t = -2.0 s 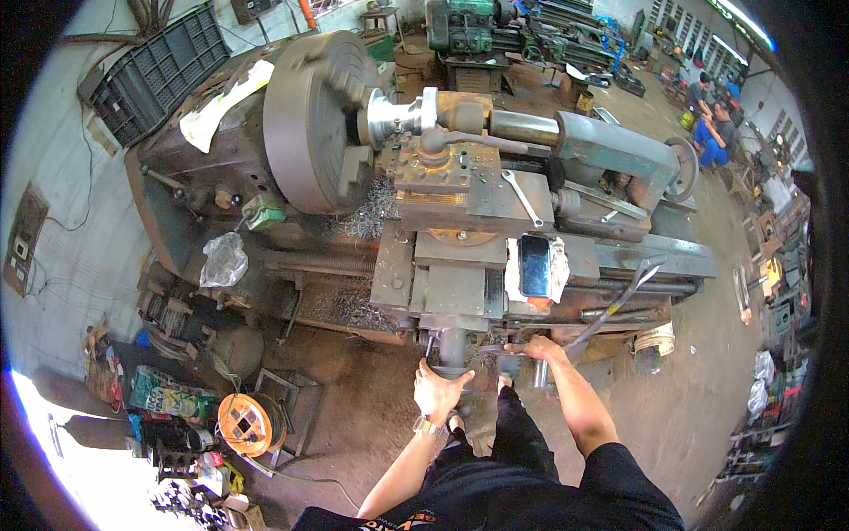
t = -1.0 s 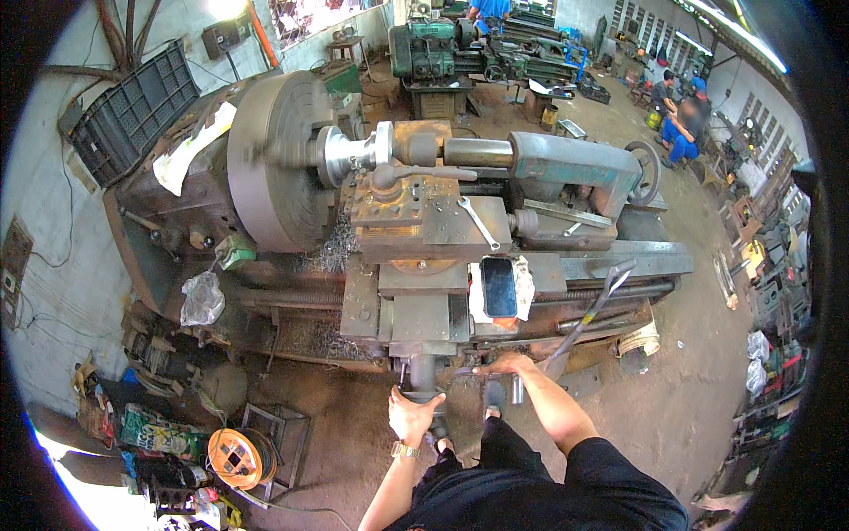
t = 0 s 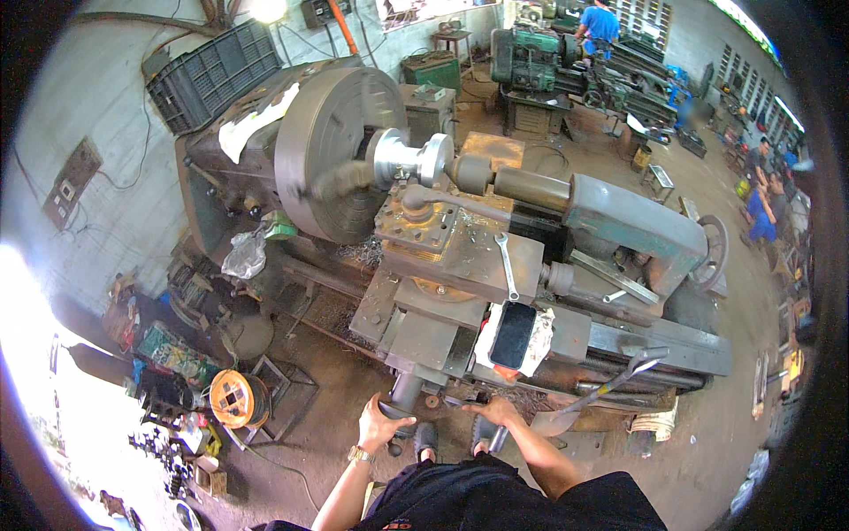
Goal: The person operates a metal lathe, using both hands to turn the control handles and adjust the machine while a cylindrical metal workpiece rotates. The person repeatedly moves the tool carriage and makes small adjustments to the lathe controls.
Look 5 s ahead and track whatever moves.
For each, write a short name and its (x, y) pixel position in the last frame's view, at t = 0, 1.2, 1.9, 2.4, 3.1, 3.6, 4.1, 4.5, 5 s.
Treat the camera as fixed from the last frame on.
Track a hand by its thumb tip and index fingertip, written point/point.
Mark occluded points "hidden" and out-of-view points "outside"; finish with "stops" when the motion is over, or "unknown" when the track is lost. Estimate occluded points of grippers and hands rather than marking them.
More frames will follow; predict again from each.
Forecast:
small dark cross-slide handwheel: (395, 413) (394, 414) (396, 413) (396, 412) (396, 411) (399, 408) (402, 396) stops
right hand: (464, 411)/(484, 406) (468, 412)/(491, 409) (473, 411)/(494, 412) (475, 411)/(492, 411) (477, 411)/(491, 405) (478, 407)/(490, 406) (476, 395)/(488, 396) stops

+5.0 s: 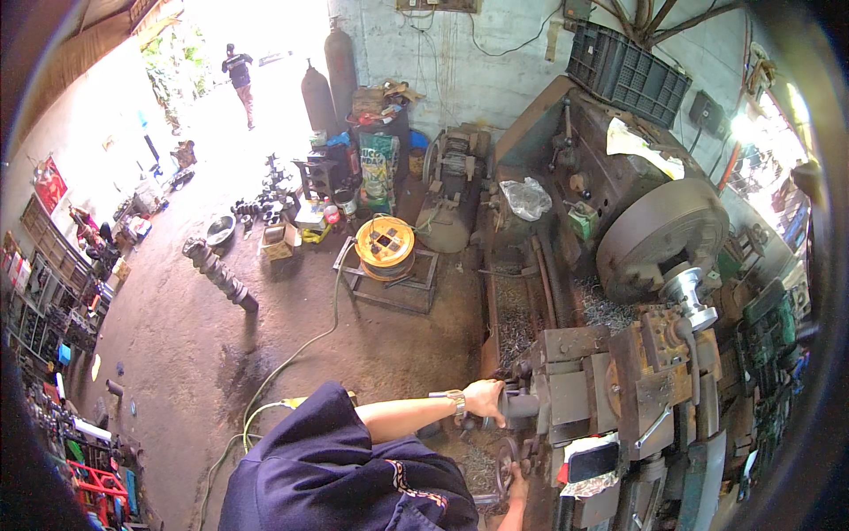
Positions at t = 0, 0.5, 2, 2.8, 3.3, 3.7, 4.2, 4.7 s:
small dark cross-slide handwheel: (503, 404) (504, 404) (483, 402) (480, 399) (486, 401) (482, 406) stops
left hand: (501, 427)/(501, 386) (500, 426)/(500, 385) (487, 421)/(490, 378) (484, 417)/(487, 375) (485, 421)/(490, 378) (486, 427)/(487, 377) stops
right hand: (514, 463)/(512, 466) (516, 465)/(514, 464) (501, 469)/(500, 471) (498, 468)/(500, 466) (502, 465)/(496, 476) (508, 462)/(504, 469) (500, 466)/(502, 469) (507, 467)/(501, 470)

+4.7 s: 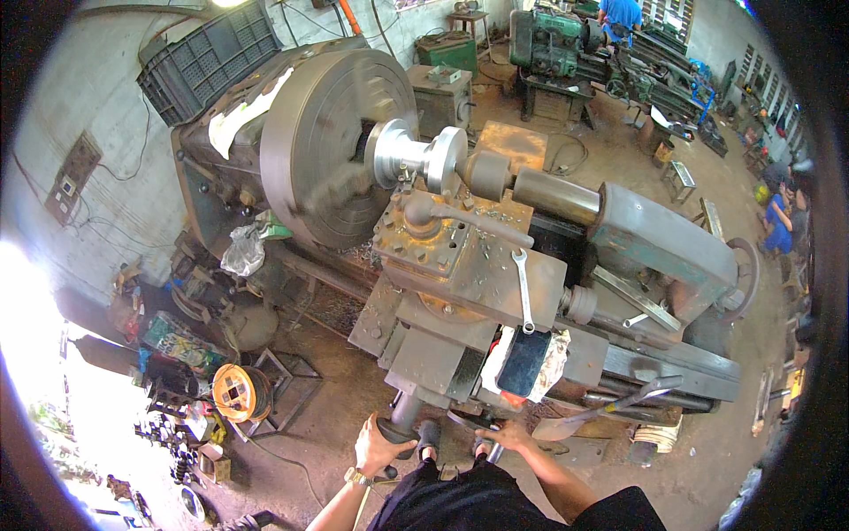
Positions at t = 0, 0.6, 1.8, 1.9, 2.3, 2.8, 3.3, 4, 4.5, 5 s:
small dark cross-slide handwheel: (395, 433) (394, 434) (394, 432) (394, 432) (394, 432) (393, 433) (391, 433) (391, 433) (397, 421) (395, 415)
large carriage handwheel with shiny handle: (475, 426) (475, 425) (474, 423) (474, 423) (475, 421) (475, 422) (474, 424) (473, 423) (482, 408) (480, 401)
right hand: (476, 433)/(484, 424) (478, 435)/(487, 426) (482, 437)/(489, 429) (482, 436)/(488, 429) (482, 437)/(490, 429) (484, 438)/(487, 424) (483, 440)/(487, 421) (487, 441)/(489, 421) (503, 415)/(511, 414) (504, 408)/(499, 404)

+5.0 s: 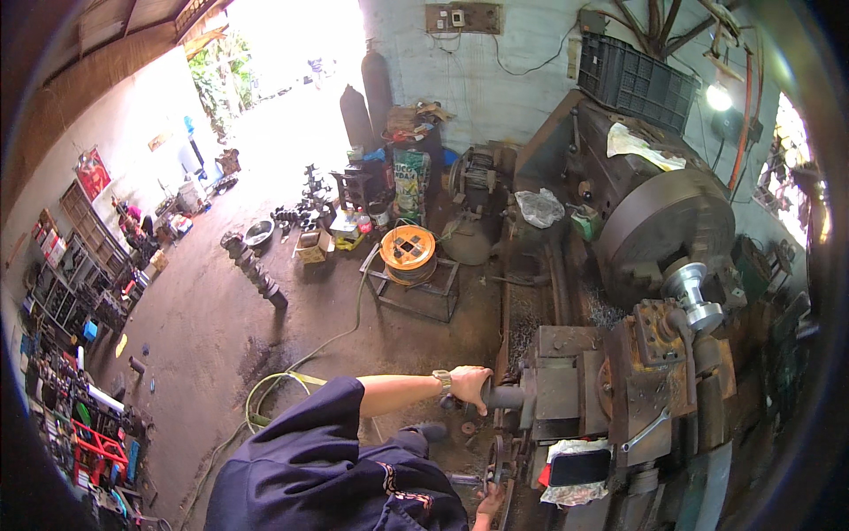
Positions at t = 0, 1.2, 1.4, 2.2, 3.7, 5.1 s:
right hand: (495, 484)/(495, 480) (505, 462)/(495, 476) (507, 466)/(498, 477) (506, 470)/(503, 475) (505, 474)/(499, 480) (486, 478)/(484, 477)

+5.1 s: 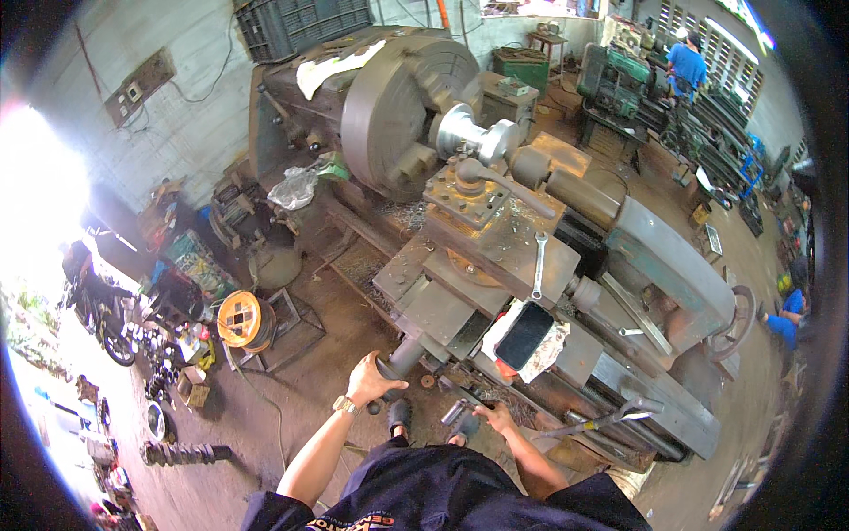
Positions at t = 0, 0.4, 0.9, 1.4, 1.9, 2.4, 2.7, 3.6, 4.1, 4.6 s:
small dark cross-slide handwheel: (390, 373) (397, 364) stops
right hand: (476, 407)/(475, 406) (488, 398)/(486, 401) (487, 384)/(490, 392) (475, 377)/(479, 388) (474, 384)/(483, 394) (475, 388)/(479, 392) (477, 387)/(482, 395) (479, 390)/(484, 378) (482, 391)/(482, 397) (482, 392)/(480, 394)

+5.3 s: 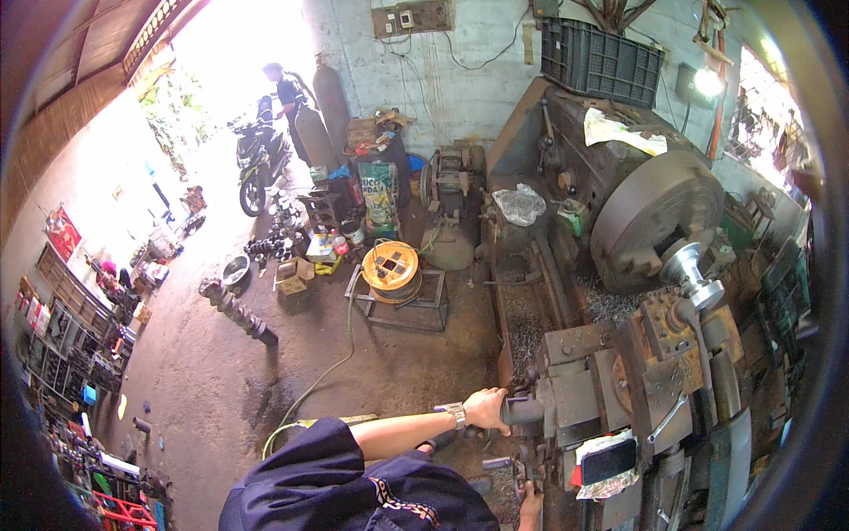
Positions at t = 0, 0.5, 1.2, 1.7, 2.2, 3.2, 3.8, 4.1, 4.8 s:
small dark cross-slide handwheel: (505, 410) (496, 412) (495, 410) (488, 407) (493, 407) (494, 407) (498, 413) (499, 413) (510, 411)
right hand: (529, 481)/(525, 483) (517, 483)/(521, 479) (515, 486)/(519, 482) (514, 478)/(518, 474) (519, 466)/(517, 480) (519, 462)/(520, 472) (519, 469)/(522, 479) (521, 472)/(524, 477) (528, 473)/(531, 471)

